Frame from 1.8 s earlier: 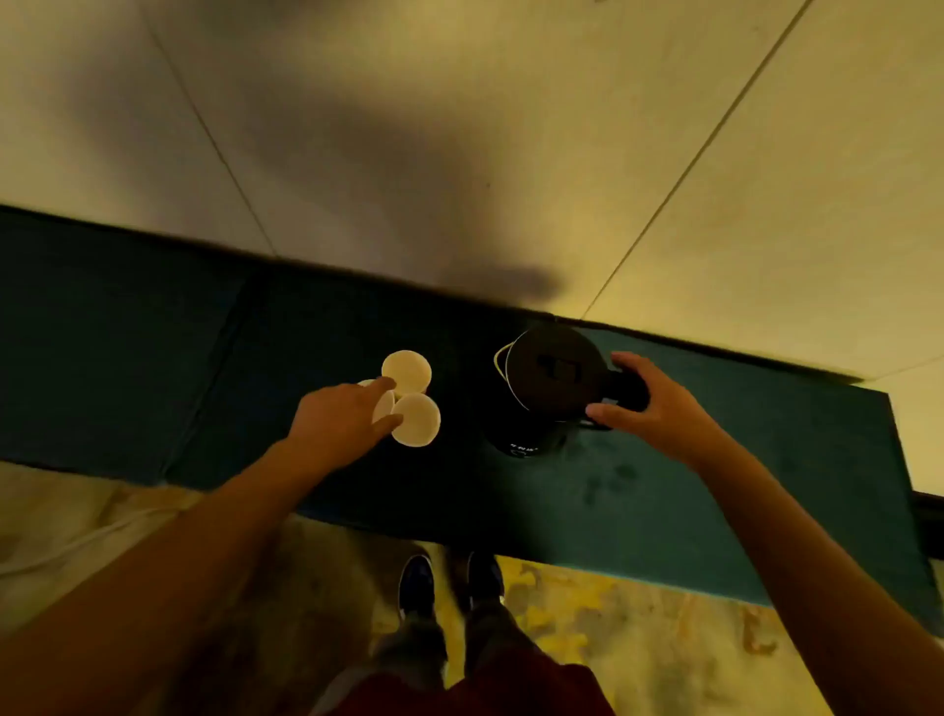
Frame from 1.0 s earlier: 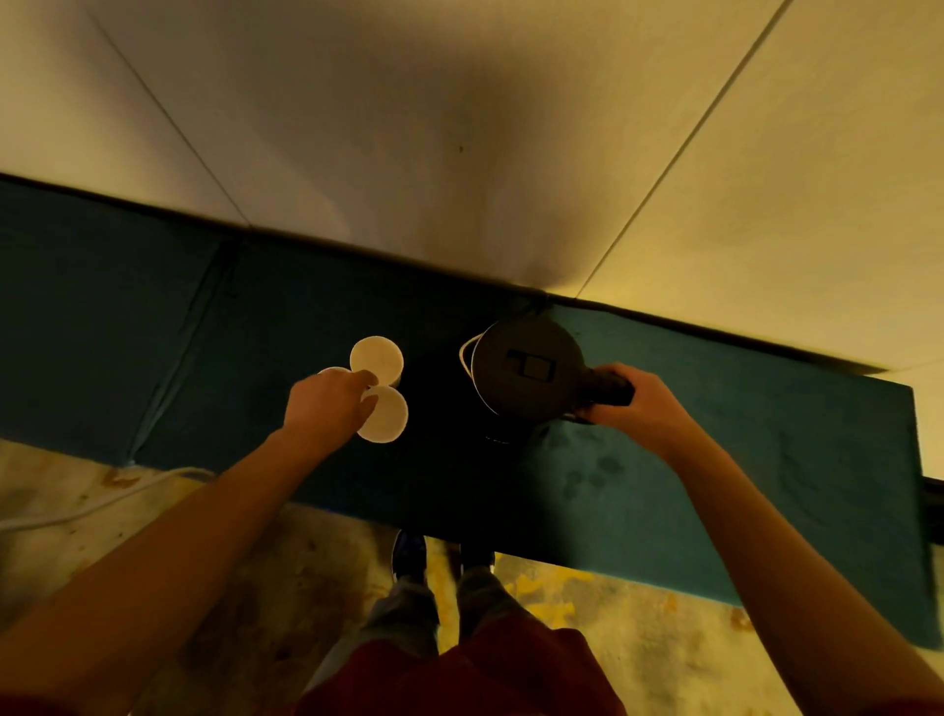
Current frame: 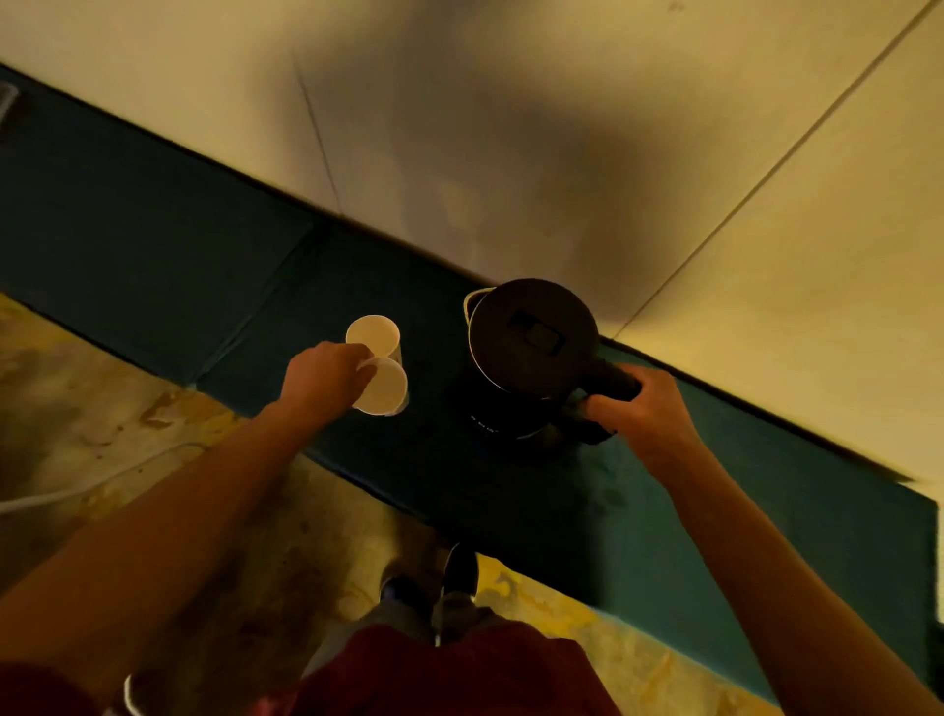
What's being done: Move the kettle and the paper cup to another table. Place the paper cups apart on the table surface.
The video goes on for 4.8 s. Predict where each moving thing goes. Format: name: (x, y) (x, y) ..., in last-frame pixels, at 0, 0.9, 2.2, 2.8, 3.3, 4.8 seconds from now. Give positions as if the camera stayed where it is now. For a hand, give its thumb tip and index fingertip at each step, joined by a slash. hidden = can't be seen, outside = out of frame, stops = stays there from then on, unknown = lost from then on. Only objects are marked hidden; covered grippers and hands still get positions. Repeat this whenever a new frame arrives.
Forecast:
black electric kettle: (528, 357) (143, 631) outside outside outside outside
white paper cup: (299, 444) outside outside outside hidden outside
white paper cup: (373, 338) outside outside outside outside outside
white paper cup: (383, 387) (72, 711) outside outside outside outside
left hand: (370, 367)/(364, 353) outside/(1, 707) outside outside outside outside
right hand: (583, 406)/(599, 409) (251, 596)/(278, 592) outside outside outside outside

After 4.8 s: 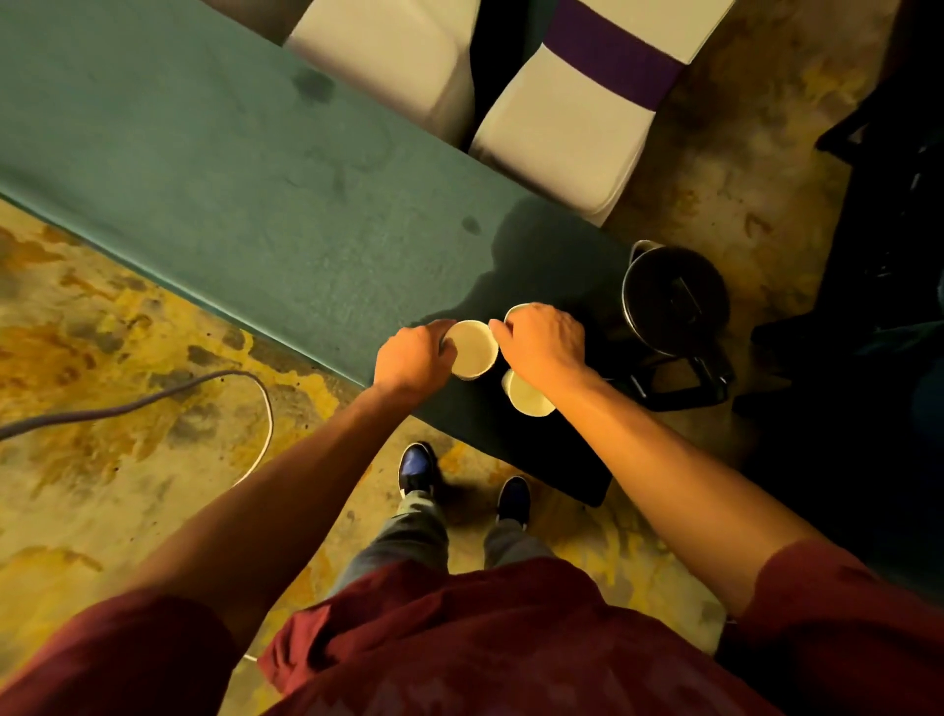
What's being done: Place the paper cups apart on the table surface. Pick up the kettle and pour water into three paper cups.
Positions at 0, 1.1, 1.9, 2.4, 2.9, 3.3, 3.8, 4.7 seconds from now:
black electric kettle: (664, 313) (664, 313) (664, 313) (660, 323) (668, 325) (680, 428) (657, 454) (653, 459)
white paper cup: (470, 348) (444, 346) stops
white paper cup: (521, 314) (494, 305) stops
white paper cup: (528, 394) (528, 394) (547, 387) (537, 379) (534, 377) (540, 389) stops
left hand: (447, 339)/(452, 320) (423, 312)/(414, 299) (526, 381)/(523, 364) (512, 385)/(510, 416) (509, 379)/(503, 402) (513, 386)/(506, 410) (520, 386)/(513, 408) (522, 386)/(517, 408)
right hand: (497, 316)/(521, 328) (504, 315)/(519, 297) (702, 381)/(729, 355) (702, 351)/(693, 386) (760, 339)/(754, 380) (786, 425)/(781, 469) (730, 439)/(757, 497) (718, 439)/(724, 481)

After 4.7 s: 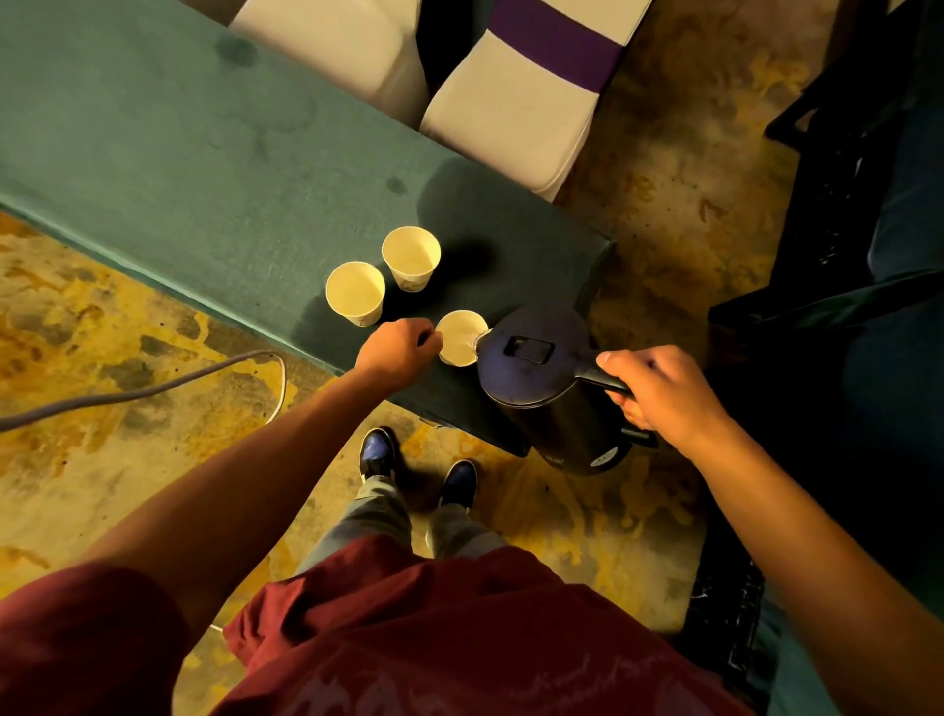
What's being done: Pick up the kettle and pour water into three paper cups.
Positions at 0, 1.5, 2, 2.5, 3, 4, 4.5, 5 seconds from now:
black electric kettle: (549, 384) (574, 360) (574, 259) (507, 214) (504, 231) (500, 242) stops
white paper cup: (411, 257) (411, 257) (411, 257) (412, 251) (417, 236) stops
left hand: (439, 333)/(432, 353) (442, 322)/(429, 348) (377, 228)/(367, 224) (392, 235)/(393, 231) (397, 218)/(398, 215) (396, 220)/(393, 218) stops
right hand: (599, 353)/(610, 397) (664, 351)/(663, 391) (669, 238)/(660, 290) (583, 193)/(582, 232) (566, 189)/(570, 232) (540, 186)/(541, 229) (536, 184)/(546, 234) (542, 190)/(547, 236)

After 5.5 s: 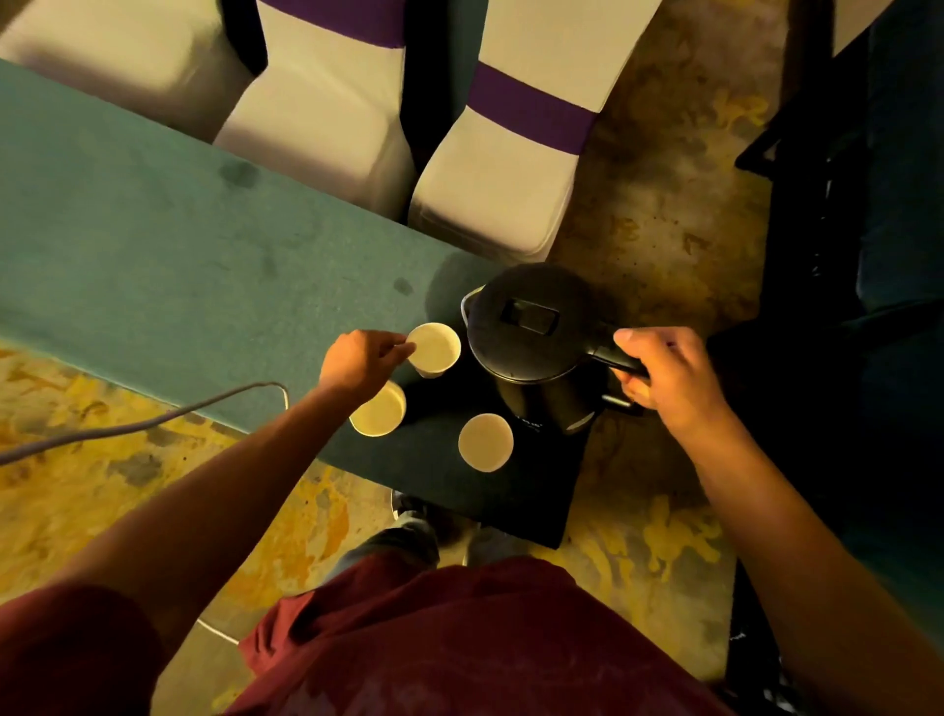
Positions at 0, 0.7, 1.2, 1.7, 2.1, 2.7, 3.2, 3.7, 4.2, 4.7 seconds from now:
black electric kettle: (537, 345) (493, 460) (436, 482) (409, 498) (393, 513) (384, 521) (391, 525) (394, 521) (389, 523) (395, 509)
white paper cup: (379, 410) (379, 410) (362, 414) stops
left hand: (409, 342)/(404, 340) (364, 393)/(358, 383) (342, 404)/(356, 386) (339, 405)/(352, 388) (342, 405)/(356, 389) stops
right hand: (615, 332)/(621, 370) (589, 460)/(587, 521) (521, 497)/(513, 557) (491, 518)/(480, 581) (466, 529)/(456, 592) (434, 512)/(428, 571) (433, 500)/(426, 561) (434, 494)/(422, 554) (429, 493)/(422, 554) (463, 541)/(445, 594)

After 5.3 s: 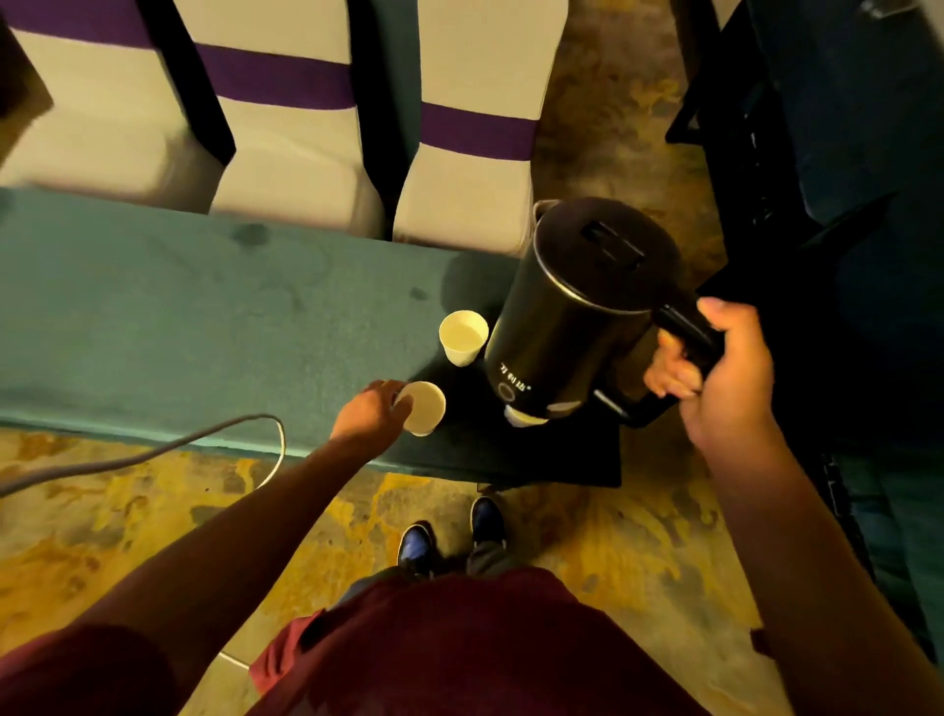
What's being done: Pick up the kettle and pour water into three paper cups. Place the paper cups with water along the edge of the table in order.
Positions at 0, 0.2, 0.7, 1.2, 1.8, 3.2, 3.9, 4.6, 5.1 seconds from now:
black electric kettle: (583, 303) (612, 254) (572, 262) (571, 286) (578, 289) stops
white paper cup: (420, 407) (422, 408) (422, 408) (422, 408) (422, 408) (421, 407) (418, 407) (387, 383) (283, 325)
left hand: (406, 395)/(402, 385) (412, 388)/(407, 386) (398, 389)/(398, 404) (405, 384)/(401, 400) (395, 383)/(398, 398) (377, 409)/(395, 408) (390, 411)/(404, 410) (383, 370)/(396, 362) (276, 314)/(298, 308)
right hand: (695, 304)/(667, 351) (713, 267)/(680, 309) (637, 259)/(626, 286) (633, 297)/(623, 321) (652, 284)/(649, 279) (441, 384)/(424, 374) (434, 384)/(416, 387) (402, 357)/(376, 349) (302, 298)/(279, 294)

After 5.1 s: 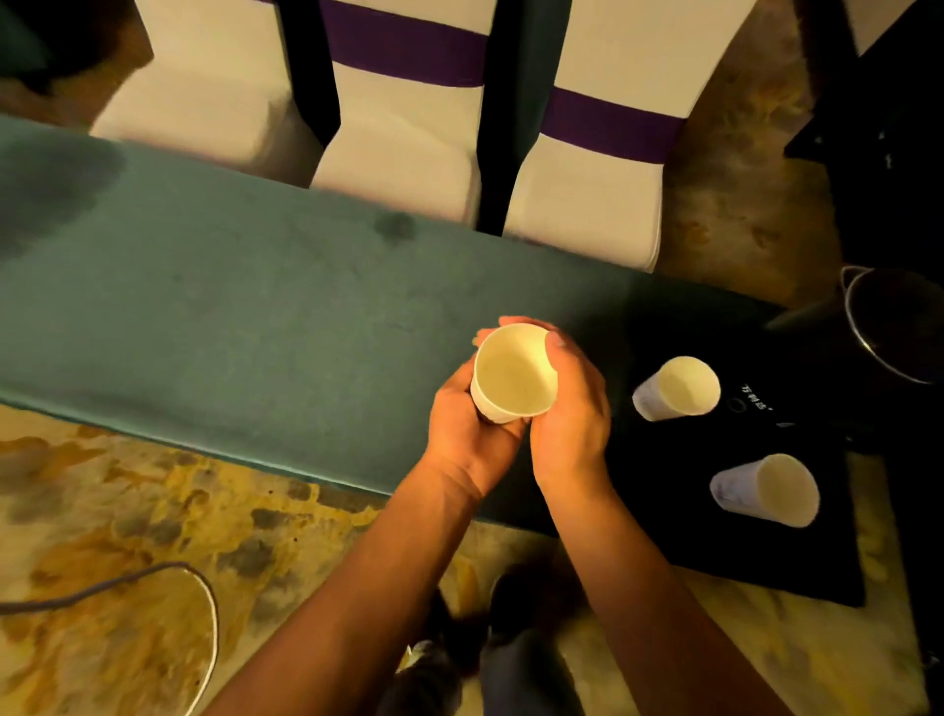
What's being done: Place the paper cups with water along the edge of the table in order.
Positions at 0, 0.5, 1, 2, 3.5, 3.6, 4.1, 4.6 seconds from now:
white paper cup: (515, 373) (435, 280) (390, 261) (369, 269) hidden hidden hidden hidden
left hand: (497, 353)/(518, 345) (421, 270)/(447, 256) (366, 255)/(386, 244) (303, 246)/(327, 247) (684, 416)/(720, 432) (709, 431)/(742, 448) (696, 467)/(726, 479) (701, 470)/(727, 482)
right hand: (554, 341)/(508, 327) (459, 240)/(427, 233) (405, 219)/(383, 216) (387, 243)/(375, 241) (861, 471)/(810, 445) (891, 496)/(838, 465) (852, 500)/(829, 468) (796, 478)/(763, 447)

